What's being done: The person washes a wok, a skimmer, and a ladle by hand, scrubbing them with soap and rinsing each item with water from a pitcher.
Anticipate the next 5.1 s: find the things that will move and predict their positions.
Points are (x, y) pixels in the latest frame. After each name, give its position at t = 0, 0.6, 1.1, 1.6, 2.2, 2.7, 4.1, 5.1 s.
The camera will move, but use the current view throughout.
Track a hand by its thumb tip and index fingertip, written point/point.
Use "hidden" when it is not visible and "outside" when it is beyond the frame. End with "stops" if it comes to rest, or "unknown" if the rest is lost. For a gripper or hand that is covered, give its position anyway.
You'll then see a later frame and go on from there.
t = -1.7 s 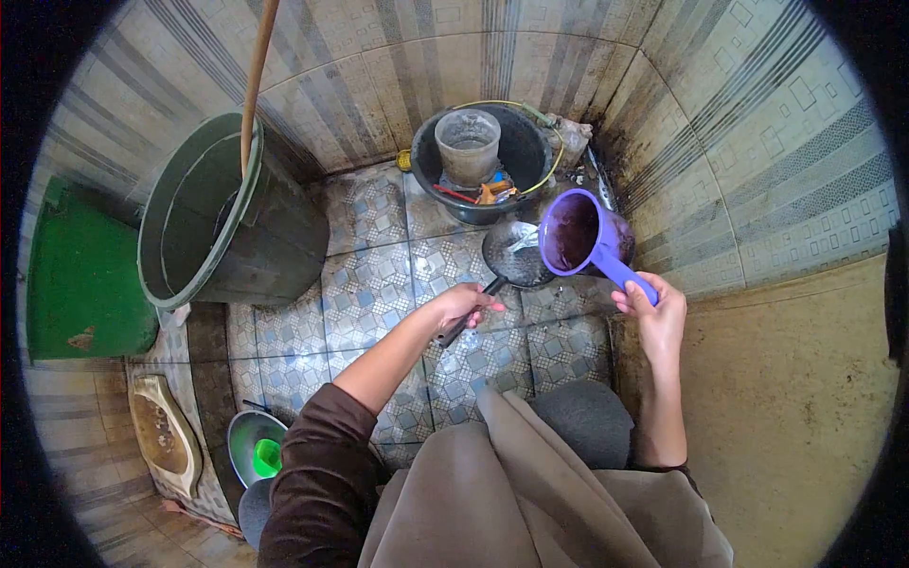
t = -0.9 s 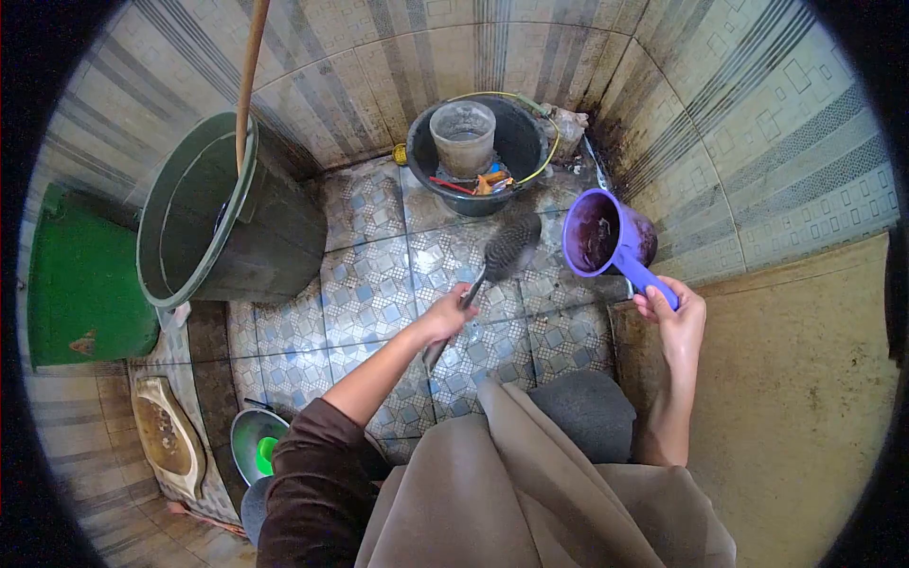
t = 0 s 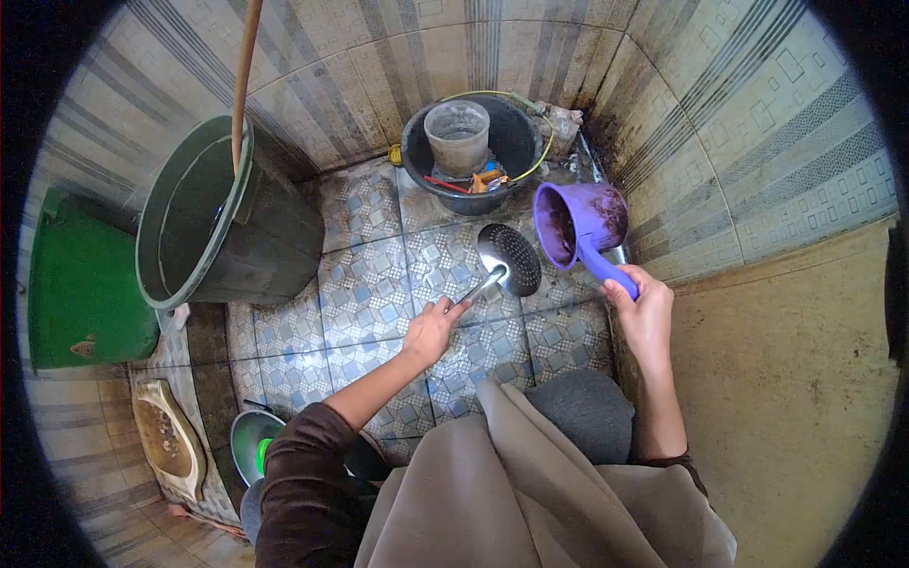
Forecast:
purple plastic pitcher: (579, 224) (482, 44) (193, 237) (172, 245) (200, 88) (269, 60) (304, 105) (212, 264)
perforated metal skimmer: (500, 268) (405, 262) (325, 316) (306, 266) (349, 221) (379, 222) (340, 199) (302, 217)
left hand: (444, 325)/(467, 303) (349, 319)/(367, 295) (334, 292)/(339, 276) (317, 283)/(323, 277) (331, 149)/(335, 154) (357, 130)/(361, 134) (346, 168)/(347, 179) (322, 262)/(332, 260)
right hand: (612, 280)/(617, 269) (536, 213)/(519, 189) (198, 236)/(205, 232) (189, 229)/(197, 236) (271, 156)/(287, 148) (326, 142)/(343, 143) (374, 178)/(387, 169) (219, 255)/(224, 251)

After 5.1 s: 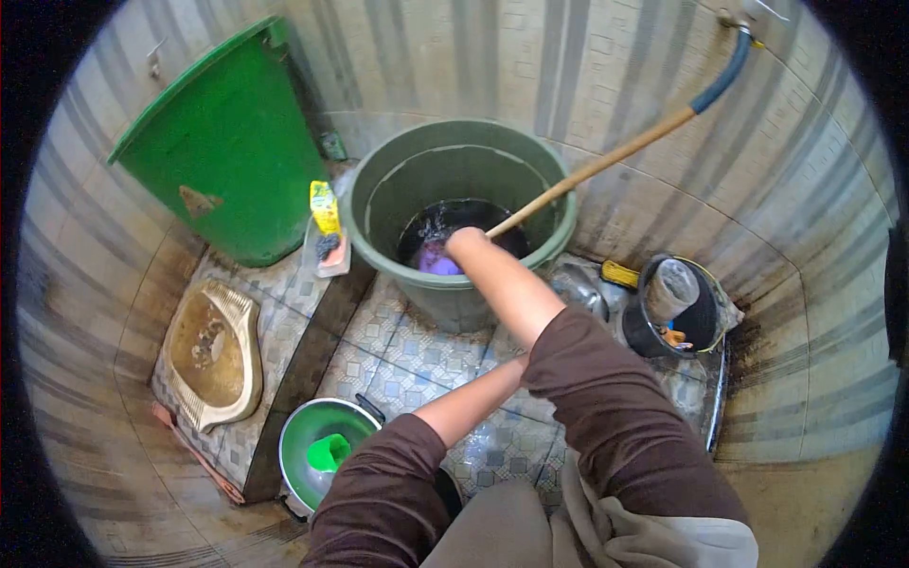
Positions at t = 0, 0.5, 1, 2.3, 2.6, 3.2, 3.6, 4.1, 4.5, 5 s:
purple plastic pitcher: (439, 258) (463, 175) (650, 179) (646, 230) (647, 243) (633, 258) (636, 255) (611, 242) (644, 212) (449, 231)
perforated metal skimmer: (575, 293) (578, 321) (632, 317) (626, 293) (613, 317) (609, 343) (615, 338) (602, 356) (573, 384) (535, 368)
left hand: (576, 342)/(577, 343) (587, 317)/(589, 332) (650, 286)/(656, 297) (631, 271)/(633, 283) (616, 330)/(617, 331) (584, 346)/(600, 352) (573, 348)/(597, 356) (558, 388)/(582, 387) (544, 437)/(550, 424) (496, 419)/(498, 390)
right hand: (458, 258)/(459, 257) (534, 208)/(530, 225) (652, 284)/(655, 285) (675, 321)/(681, 325) (671, 323)/(681, 328) (659, 334)/(671, 336) (663, 321)/(650, 317) (600, 317)/(605, 306) (653, 277)/(652, 273) (469, 233)/(471, 233)

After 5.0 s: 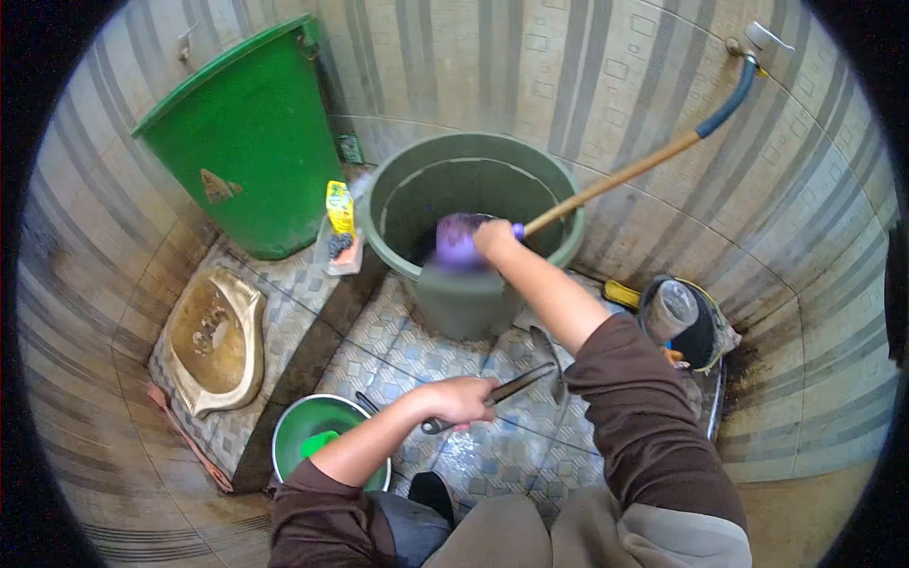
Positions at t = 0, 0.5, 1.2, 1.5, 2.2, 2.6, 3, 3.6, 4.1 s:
purple plastic pitcher: (460, 240) (486, 179) (502, 184) (474, 229) (446, 254) (446, 254) (446, 254) (446, 254) hidden
perforated metal skimmer: (537, 372) (547, 349) (625, 317) (587, 333) (331, 421) (303, 400) (178, 316) hidden hidden
metal wok with black handles: (330, 446) (330, 446) (330, 446) (330, 446) (330, 446) (335, 456) (289, 399) hidden hidden
green plastic ladle: (320, 446) (320, 446) (320, 446) (320, 446) (320, 446) (320, 446) (272, 388) hidden hidden
left hand: (497, 419)/(500, 393) (544, 357)/(549, 363) (646, 296)/(643, 308) (577, 362)/(569, 371) (323, 513)/(316, 489) (306, 511)/(300, 480) (199, 508)/(181, 467) unknown
right hand: (480, 242)/(482, 242) (539, 239)/(526, 225) (580, 235)/(568, 218) (548, 230)/(539, 218) (395, 421)/(400, 400) (376, 413)/(384, 423) (424, 391)/(413, 373) unknown

